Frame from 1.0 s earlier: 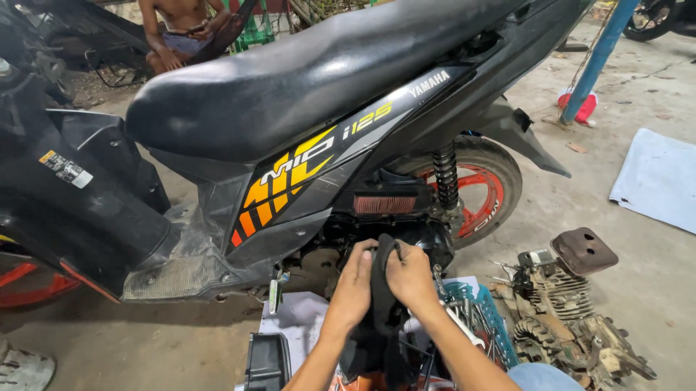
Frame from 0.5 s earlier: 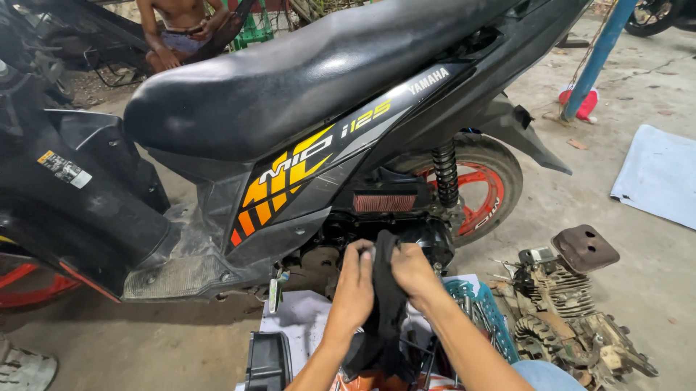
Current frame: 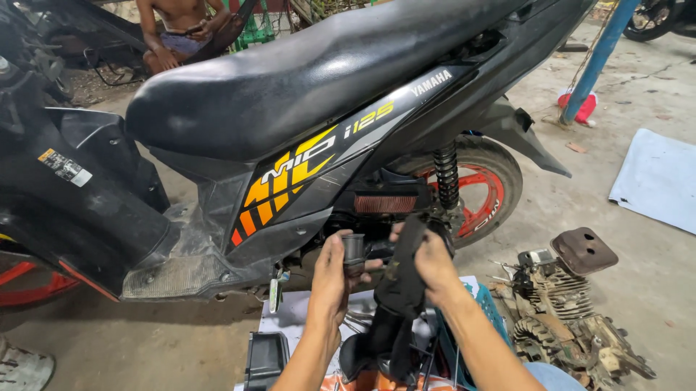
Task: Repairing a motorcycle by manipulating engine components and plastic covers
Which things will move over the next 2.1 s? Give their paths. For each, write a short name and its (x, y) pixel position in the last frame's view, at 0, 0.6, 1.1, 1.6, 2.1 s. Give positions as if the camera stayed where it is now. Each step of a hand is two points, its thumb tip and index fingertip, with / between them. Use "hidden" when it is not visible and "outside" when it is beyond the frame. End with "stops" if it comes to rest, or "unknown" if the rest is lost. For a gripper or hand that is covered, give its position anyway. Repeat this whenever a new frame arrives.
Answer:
black cloth rag: (399, 291) (387, 318) (373, 324) (380, 306) (382, 304)
cylindrical metal engine part: (352, 253) (349, 282) (350, 271) (352, 260) hidden
left hand: (333, 238)/(350, 234) (338, 249)/(355, 260) (338, 253)/(350, 270) (364, 256)/(363, 254) (337, 243)/(359, 259)
right hand: (407, 238)/(395, 230) (383, 285)/(353, 250) (365, 295)/(355, 279) (384, 260)/(383, 263) (384, 274)/(361, 250)

